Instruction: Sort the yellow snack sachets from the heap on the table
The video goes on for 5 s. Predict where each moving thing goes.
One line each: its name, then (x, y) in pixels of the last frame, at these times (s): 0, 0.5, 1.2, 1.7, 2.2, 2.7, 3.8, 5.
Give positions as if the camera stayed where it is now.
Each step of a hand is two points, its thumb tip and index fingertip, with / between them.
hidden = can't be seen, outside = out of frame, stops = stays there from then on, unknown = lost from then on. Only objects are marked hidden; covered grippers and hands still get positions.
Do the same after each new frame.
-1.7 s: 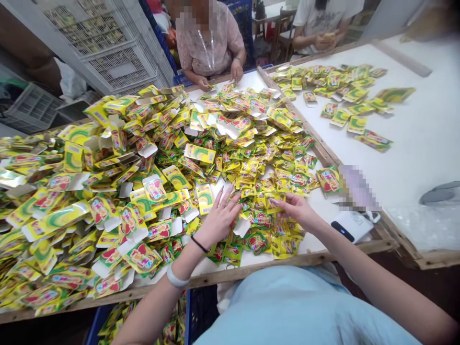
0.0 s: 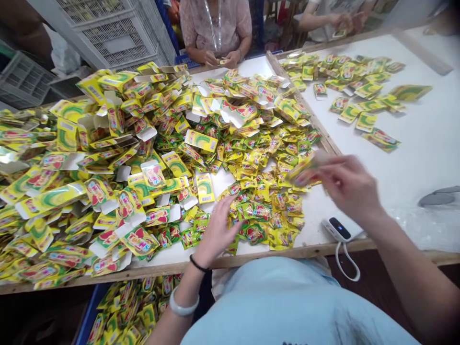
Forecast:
yellow snack carton: (305, 172) (358, 134) stops
yellow snack carton: (206, 187) (206, 187) (206, 187) (204, 186) (208, 190) (240, 208) (267, 232) hidden
bunch of green and yellow sachets: hidden hidden (237, 204) (268, 192) (276, 188) (252, 199) hidden hidden
left hand: (244, 227)/(239, 200) (215, 209)/(210, 201) (238, 209)/(237, 203) (219, 190)/(206, 182) (216, 192)/(219, 189) (257, 223)/(254, 209) (279, 251)/(269, 208) (234, 210)/(231, 199)
right hand: (314, 181)/(313, 176) (252, 211)/(245, 209) (243, 208)/(240, 200) (263, 200)/(261, 192) (273, 195)/(269, 189) (255, 208)/(242, 204) (277, 240)/(281, 254) (265, 202)/(266, 206)

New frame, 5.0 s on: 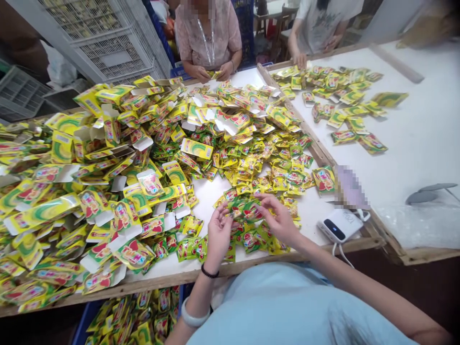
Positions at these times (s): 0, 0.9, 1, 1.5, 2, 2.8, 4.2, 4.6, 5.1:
yellow snack carton: (149, 183) (149, 183) (149, 183) (142, 182) (166, 187) (245, 231) (363, 144) stops
bunch of green and yellow sachets: (248, 206) (255, 200) (253, 202) (264, 207) (267, 204) (253, 229) hidden hidden hidden
bunch of yellow sachets: hidden hidden hidden hidden hidden hidden (246, 203) (265, 203) (274, 199)
left hand: (231, 215)/(228, 204) (249, 202)/(256, 205) (251, 203)/(256, 204) (175, 182)/(155, 177) (174, 186)/(173, 184) (261, 246)/(262, 219) (243, 209)/(243, 203) (245, 208)/(245, 190) (187, 196)/(191, 185)
right hand: (260, 206)/(262, 209) (264, 198)/(265, 201) (261, 201)/(263, 196) (259, 212)/(256, 211) (264, 205)/(263, 201) (263, 231)/(257, 233) (256, 208)/(256, 207) (269, 208)/(263, 203) (268, 204)/(269, 199)

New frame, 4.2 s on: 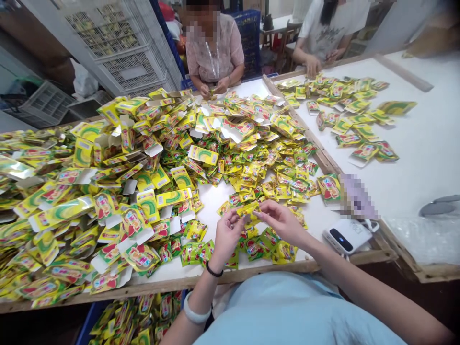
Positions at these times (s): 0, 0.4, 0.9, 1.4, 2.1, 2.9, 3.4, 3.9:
yellow snack carton: (174, 197) (174, 197) (177, 205) (246, 226) (263, 239) (340, 154) stops
bunch of yellow sachets: (249, 210) (267, 210) (276, 206) (258, 220) (270, 239) hidden hidden hidden
left hand: (245, 215)/(246, 210) (247, 215)/(247, 197) (191, 202)/(196, 192) (261, 238)/(261, 228) (268, 263)/(271, 252) (246, 230)/(244, 213) (232, 211)/(234, 210) unknown
right hand: (258, 215)/(258, 214) (271, 216)/(266, 210) (270, 212)/(271, 207) (260, 221)/(254, 223) (280, 238)/(274, 238) (282, 211)/(281, 199) (281, 205)/(274, 200) (253, 216)/(249, 211)

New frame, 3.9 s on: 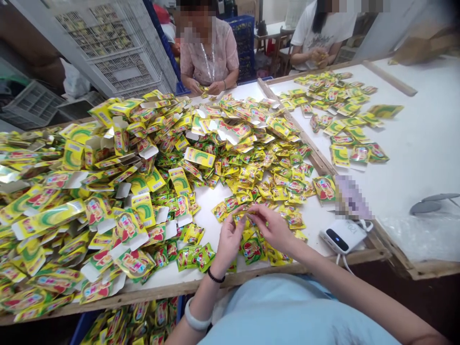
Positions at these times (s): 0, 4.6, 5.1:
bunch of yellow sachets: (244, 213) (388, 220) (395, 220)
smartphone: (352, 197) (371, 186) (371, 186)
right hand: (253, 217)/(249, 212) (382, 225)/(388, 214) (387, 223)/(393, 212)

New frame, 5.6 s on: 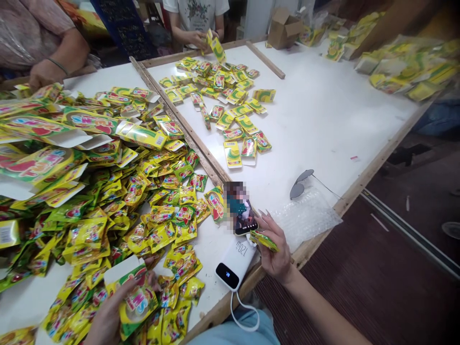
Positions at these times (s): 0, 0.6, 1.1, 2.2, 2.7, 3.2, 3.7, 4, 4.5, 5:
bunch of yellow sachets: (264, 241) (259, 241) (258, 243) (250, 252) (253, 250) (205, 273) outside outside hidden hidden
yellow snack carton: (132, 293) (132, 294) hidden hidden (134, 294) outside outside outside outside (155, 212)
right hand: (261, 244)/(260, 233) (256, 246)/(255, 234) (257, 249)/(254, 238) (249, 257)/(247, 246) (252, 254)/(249, 245) (198, 281)/(199, 269) outside outside outside (166, 243)/(164, 219)

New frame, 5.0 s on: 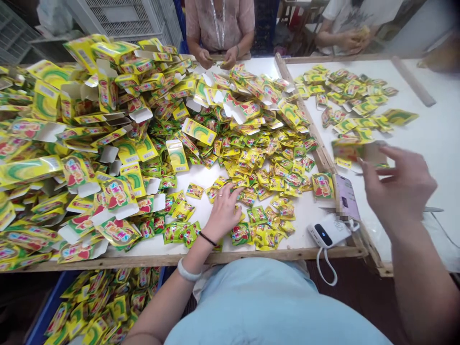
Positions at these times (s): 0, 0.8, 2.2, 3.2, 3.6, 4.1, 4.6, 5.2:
yellow snack carton: (177, 156) (177, 156) (235, 244) (324, 158) hidden hidden hidden hidden
bunch of green and yellow sachets: hidden hidden hidden hidden (255, 211) (241, 201) (248, 205) (252, 205)
yellow snack carton: hidden hidden hidden hidden hidden hidden (190, 188) (230, 207)
left hand: (244, 208)/(247, 189) (237, 194)/(238, 192) (252, 236)/(239, 206) (239, 226)/(236, 207) (225, 200)/(212, 186) (230, 199)/(236, 198) (195, 196)/(194, 186) (225, 217)/(220, 185)
right hand: (350, 173)/(352, 160) (255, 194)/(254, 198) (249, 205)/(242, 197) (314, 182)/(314, 173) (257, 217)/(261, 212) (251, 205)/(254, 207) (248, 213)/(244, 210) (255, 210)/(248, 199)

